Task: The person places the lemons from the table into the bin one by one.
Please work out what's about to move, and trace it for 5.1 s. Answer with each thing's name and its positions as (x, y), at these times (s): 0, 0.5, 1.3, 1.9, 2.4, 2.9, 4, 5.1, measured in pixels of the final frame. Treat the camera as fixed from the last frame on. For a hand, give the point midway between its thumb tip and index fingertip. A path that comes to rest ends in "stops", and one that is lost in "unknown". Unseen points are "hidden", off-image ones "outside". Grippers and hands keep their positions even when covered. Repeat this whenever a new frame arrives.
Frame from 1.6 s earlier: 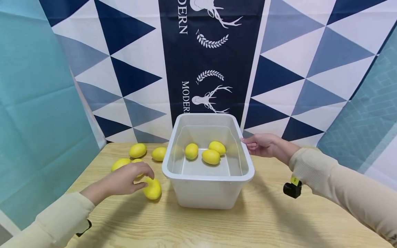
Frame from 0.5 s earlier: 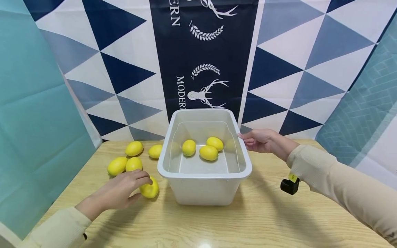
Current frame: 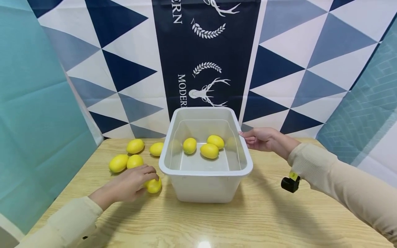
yellow lemon: (153, 183) (155, 179) (149, 177) (146, 181) (146, 181) (143, 179) (141, 176) (142, 142)
left hand: (157, 184) (166, 178) (158, 179) (155, 184) (154, 184) (150, 181) (146, 180) (149, 148)

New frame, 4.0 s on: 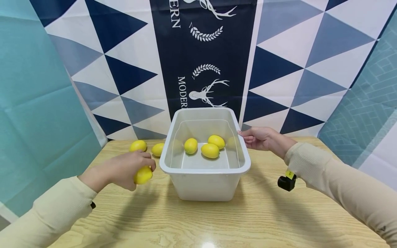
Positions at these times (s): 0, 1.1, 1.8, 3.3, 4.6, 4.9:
yellow lemon: (143, 175) (144, 142) (167, 134) (197, 161) hidden hidden
left hand: (148, 179) (149, 148) (173, 138) (204, 128) (168, 140) (170, 145)

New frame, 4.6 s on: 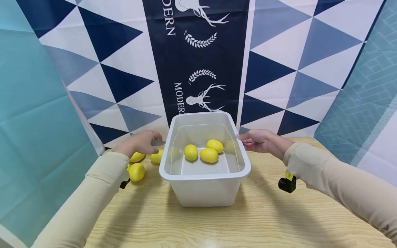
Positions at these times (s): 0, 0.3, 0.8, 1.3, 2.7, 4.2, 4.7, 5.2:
yellow lemon: (157, 157) (157, 157) (159, 156) (158, 156) (152, 167) (153, 185) (148, 182) (145, 180)
left hand: (167, 146) (169, 150) (173, 155) (172, 157) (167, 168) (162, 187) (158, 186) (154, 182)

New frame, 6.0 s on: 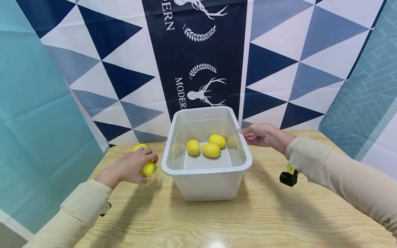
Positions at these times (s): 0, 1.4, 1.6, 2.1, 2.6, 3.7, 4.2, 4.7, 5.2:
yellow lemon: (148, 168) (147, 153) (148, 149) (155, 137) (169, 125) (197, 127) (222, 165) stops
left hand: (157, 172) (158, 157) (158, 153) (164, 142) (178, 131) (205, 131) (196, 130) (173, 128) (159, 146)

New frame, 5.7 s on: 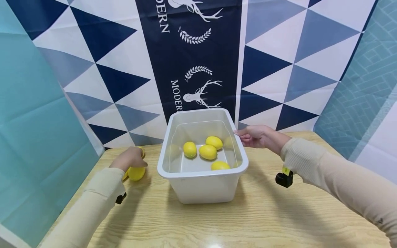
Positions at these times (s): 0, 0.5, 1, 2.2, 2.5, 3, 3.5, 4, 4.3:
yellow lemon: (136, 172) (136, 172) (138, 172) (144, 177) (148, 179) (150, 185) (149, 186) (147, 176) (146, 174)
left hand: (150, 164) (143, 168) (149, 168) (154, 181) (159, 182) (160, 189) (160, 189) (158, 180) (158, 178)

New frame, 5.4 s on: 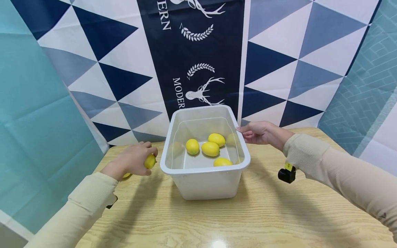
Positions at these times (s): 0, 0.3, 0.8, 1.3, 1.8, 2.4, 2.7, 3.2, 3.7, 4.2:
yellow lemon: (148, 161) (147, 160) (148, 158) (147, 155) (147, 149) (150, 145) (150, 143) (153, 137) (160, 133) (171, 127)
left hand: (160, 165) (159, 164) (160, 162) (160, 160) (159, 155) (162, 149) (162, 146) (164, 142) (172, 136) (182, 132)

